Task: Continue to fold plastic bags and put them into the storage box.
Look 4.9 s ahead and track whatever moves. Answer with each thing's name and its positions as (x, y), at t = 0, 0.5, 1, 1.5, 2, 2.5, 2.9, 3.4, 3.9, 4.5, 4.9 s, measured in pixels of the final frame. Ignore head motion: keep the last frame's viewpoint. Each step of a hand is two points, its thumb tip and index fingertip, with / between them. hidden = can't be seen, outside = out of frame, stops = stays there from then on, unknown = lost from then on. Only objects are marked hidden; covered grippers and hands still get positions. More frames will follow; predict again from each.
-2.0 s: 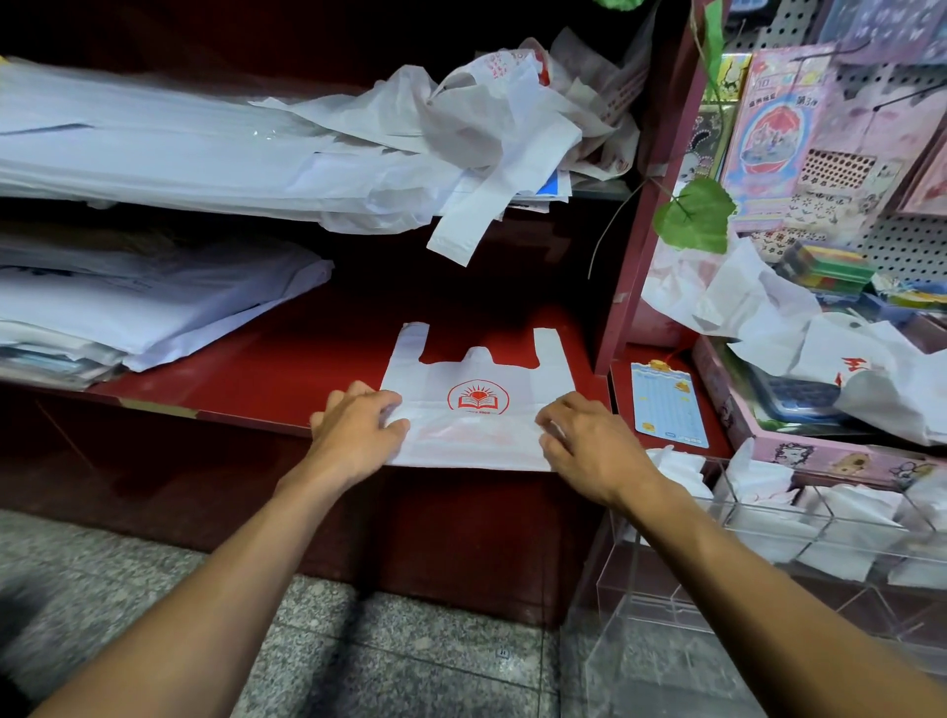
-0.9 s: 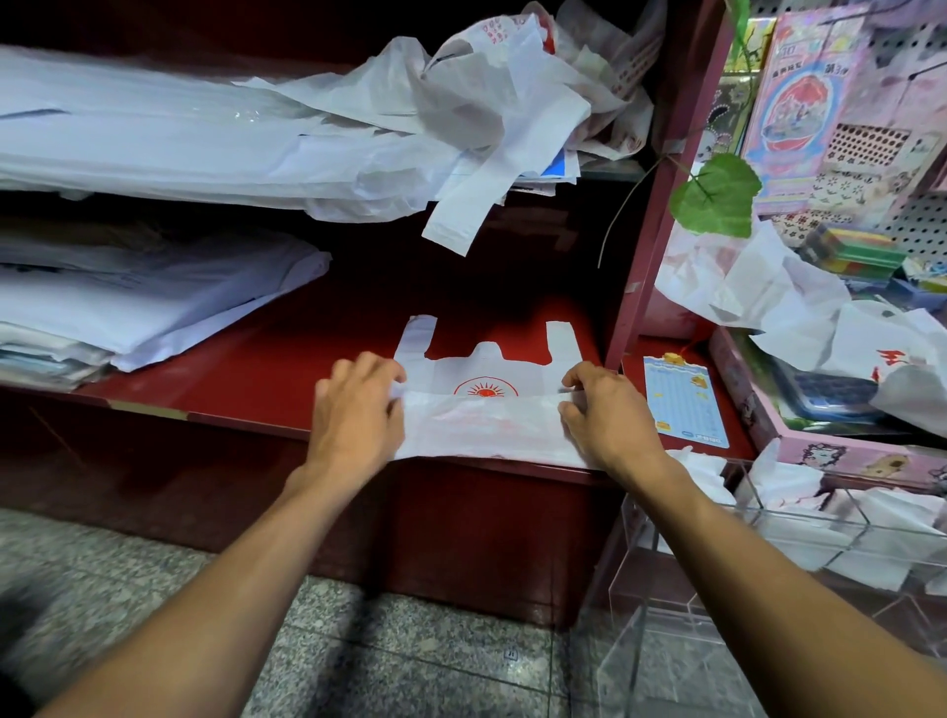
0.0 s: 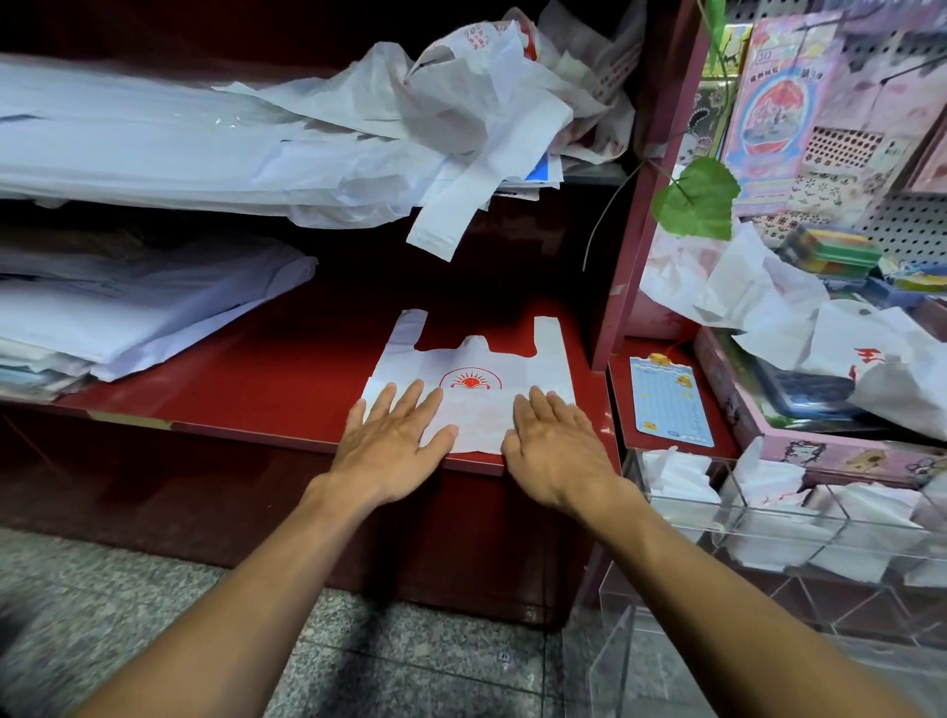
white plastic bag with red logo: (472, 397) (471, 394) (474, 408) (470, 415) (462, 417) (477, 385) (488, 406) (472, 423) (477, 448) (477, 444) (476, 374)
left hand: (450, 425)/(439, 384) (467, 448)/(444, 387) (461, 499)/(460, 408) (395, 470)/(401, 393) (337, 450)/(363, 433) (369, 406)/(350, 405) (396, 453)/(392, 421) (380, 465)/(387, 447) (376, 482)/(393, 448) (373, 454)/(399, 431) (354, 379)/(335, 362)
right hand: (512, 427)/(522, 389) (482, 448)/(520, 392) (499, 430)/(505, 391) (505, 451)/(535, 407) (551, 482)/(549, 425) (569, 372)/(571, 391) (585, 413)/(599, 369) (531, 454)/(545, 403) (574, 490)/(563, 441) (575, 472)/(573, 443) (585, 381)/(598, 377)

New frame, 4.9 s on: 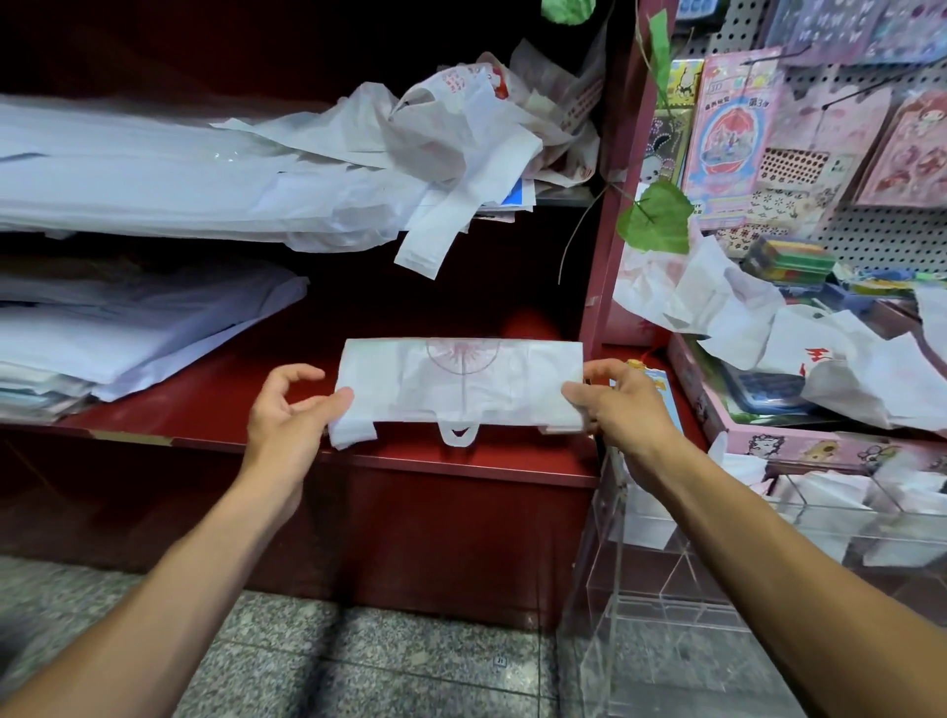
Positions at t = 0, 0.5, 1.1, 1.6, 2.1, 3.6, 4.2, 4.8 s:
white plastic bag with red logo: (462, 382) (463, 404) (455, 436) (459, 416) (491, 416) (491, 422) stops
left hand: (347, 390)/(329, 374) (365, 421)/(371, 404) (374, 413)/(358, 401) (403, 454)/(404, 438) (444, 488)/(457, 429) (457, 474)/(469, 442) (458, 439)/(454, 413) (477, 495)/(472, 437)
right hand: (562, 386)/(574, 381) (559, 427)/(551, 400) (553, 406)/(567, 381) (500, 448)/(489, 427) (507, 485)/(495, 449) (507, 470)/(510, 432) (538, 430)/(535, 414) (511, 476)/(511, 433)

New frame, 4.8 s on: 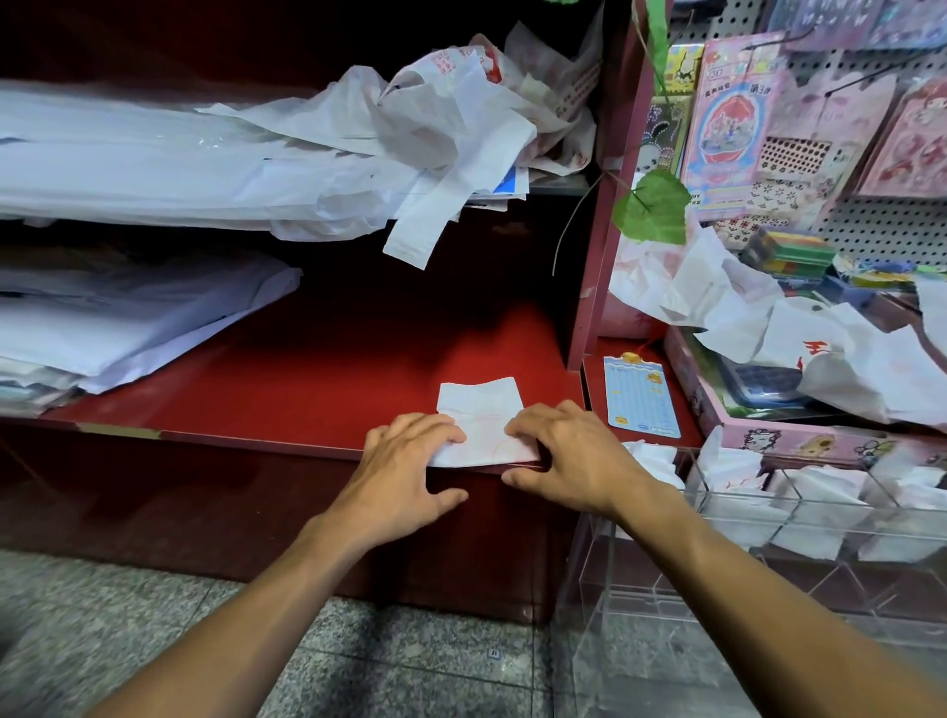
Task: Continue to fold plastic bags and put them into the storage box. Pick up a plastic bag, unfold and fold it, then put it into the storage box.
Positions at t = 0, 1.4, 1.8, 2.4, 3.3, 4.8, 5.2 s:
white plastic bag with red logo: (481, 422) (475, 423) (474, 433) (641, 381) outside outside outside
white plastic bag with red lettering: (840, 364) (840, 364) (840, 364) (840, 364) (840, 364) (847, 354) (900, 360)
left hand: (469, 489)/(465, 431) (447, 424)/(426, 384) (468, 473)/(475, 423) (622, 392)/(609, 357) outside (739, 440)/(764, 427) (700, 436)/(712, 414)
right hand: (504, 470)/(504, 427) (514, 415)/(519, 424) (480, 436)/(489, 409) (630, 400)/(617, 379) outside (858, 449)/(844, 386) (791, 430)/(795, 325)

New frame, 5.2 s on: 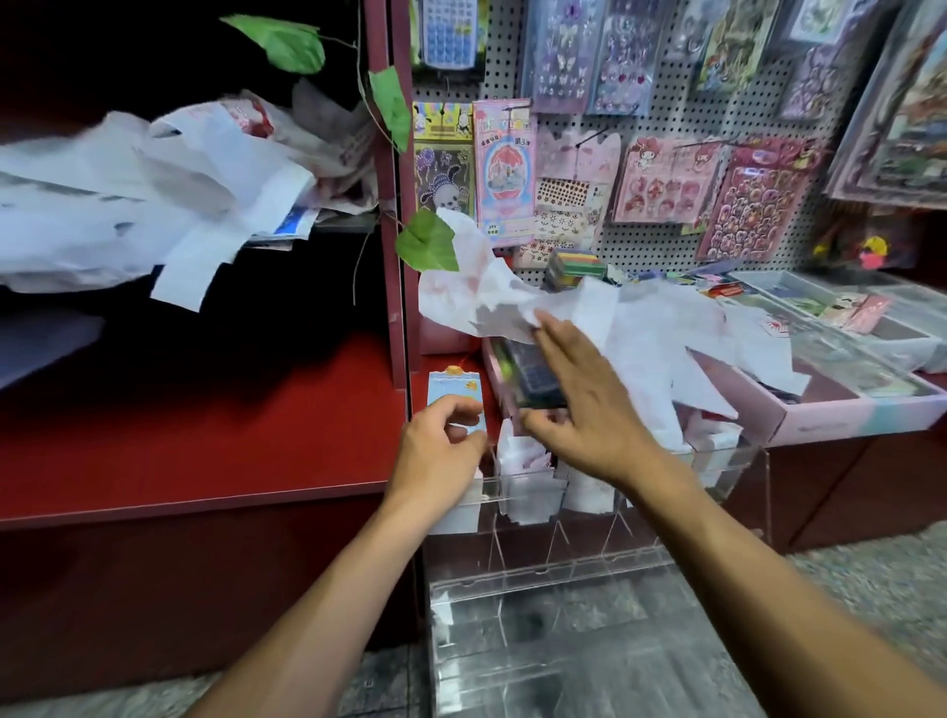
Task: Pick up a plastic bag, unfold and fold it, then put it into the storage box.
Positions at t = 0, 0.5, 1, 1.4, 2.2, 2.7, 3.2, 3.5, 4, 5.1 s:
white plastic bag with red lettering: (621, 348) (517, 382) (458, 414) (310, 463) (281, 445) (275, 464) (275, 473) (270, 450) (275, 455) (277, 422)
left hand: (476, 430)/(482, 410) (487, 419)/(467, 408) (359, 427)/(384, 414) (200, 470)/(211, 468) (197, 514)/(208, 499) (186, 473)/(182, 444) (159, 430)/(156, 431) (183, 396)/(184, 389) (257, 428)/(248, 397) (146, 470)/(155, 477)
right hand: (522, 413)/(528, 330) (488, 445)/(478, 457) (539, 391)/(540, 349) (382, 411)/(365, 407) (376, 430)/(361, 428) (324, 462)/(322, 459) (331, 461)/(335, 462) (318, 450)/(338, 458) (317, 449)/(333, 452) (359, 425)/(371, 443)

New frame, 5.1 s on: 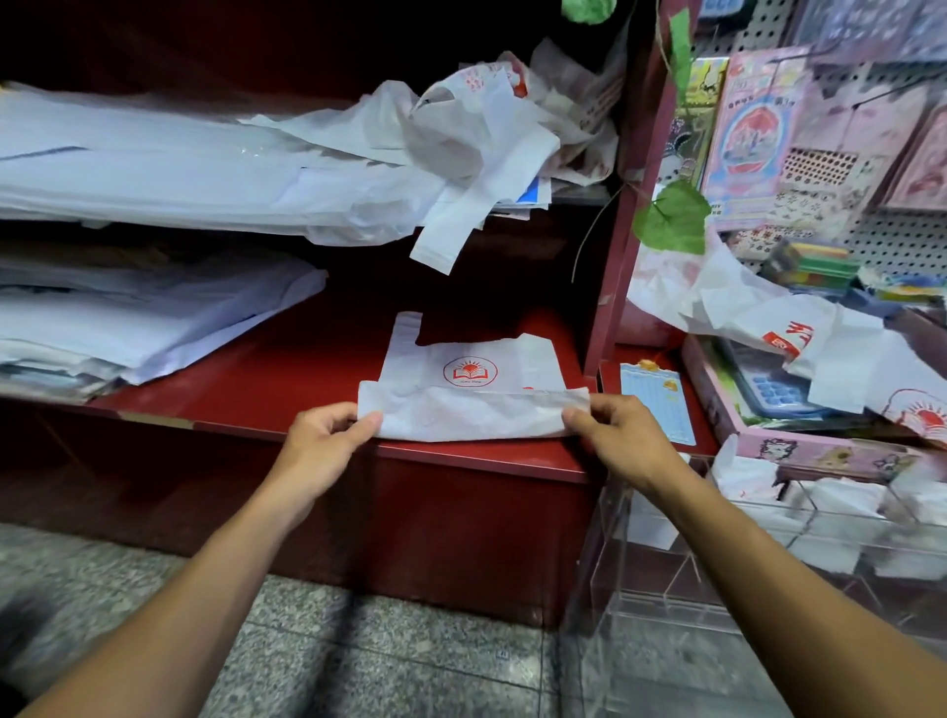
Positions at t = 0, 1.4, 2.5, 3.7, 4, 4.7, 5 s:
white plastic bag with red lettering: (471, 389) (457, 393) (464, 403) (459, 396) (457, 396) (458, 398) (457, 415)
left hand: (379, 415)/(385, 422) (363, 417)/(359, 435) (362, 431)/(370, 426) (359, 416)/(350, 421) (353, 425)/(367, 417) (386, 465)/(384, 405) (368, 462)/(380, 428)
right hand: (565, 410)/(572, 430) (536, 419)/(552, 403) (525, 456)/(535, 438) (553, 424)/(558, 413) (559, 430)/(561, 420) (545, 433)/(537, 421) (533, 481)/(528, 418)

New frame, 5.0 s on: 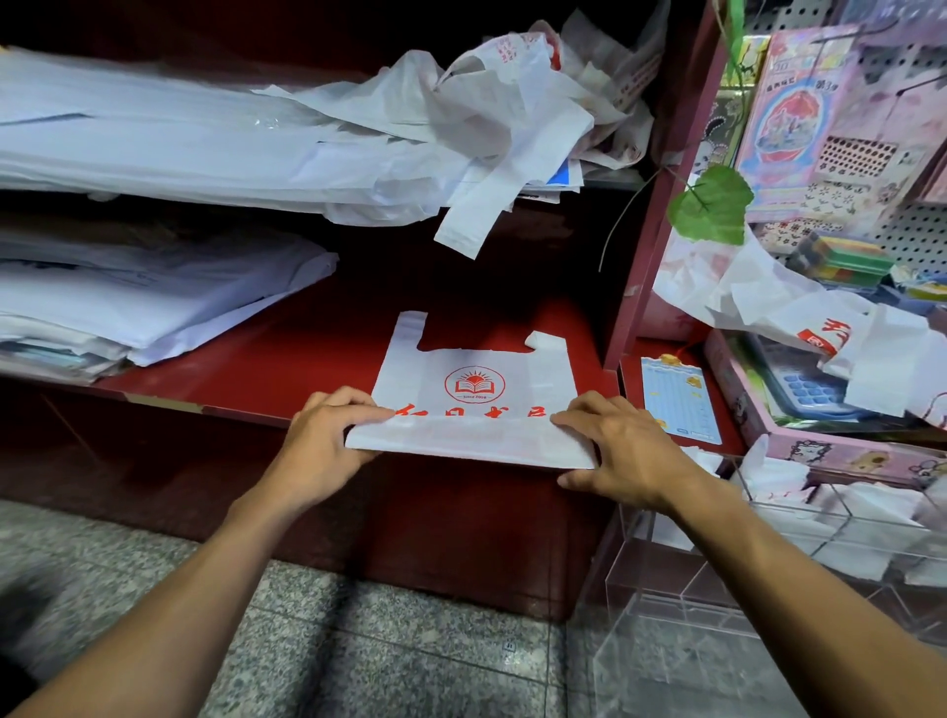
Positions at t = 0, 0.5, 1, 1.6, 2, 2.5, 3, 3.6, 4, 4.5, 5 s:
white plastic bag with red lettering: (473, 406) (481, 395) (480, 410) (482, 414) (481, 408) (484, 426) (487, 432) (487, 405) (482, 411) stops
left hand: (381, 452)/(393, 417) (386, 406)/(377, 423) (407, 435)/(398, 409) (374, 428)/(381, 420) (379, 409)/(366, 381) (387, 459)/(391, 427) (372, 439)/(386, 424) (384, 405)/(379, 399) (412, 441)/(406, 415) (393, 415)/(397, 410) (392, 390)/(399, 391)
right hand: (552, 476)/(548, 411) (576, 404)/(578, 419) (574, 413)/(564, 385) (571, 446)/(568, 433) (578, 414)/(589, 393) (555, 455)/(567, 409) (567, 468)/(568, 432) (586, 402)/(603, 424) (579, 401)/(591, 400) (565, 438)/(575, 438) (585, 412)/(581, 392)

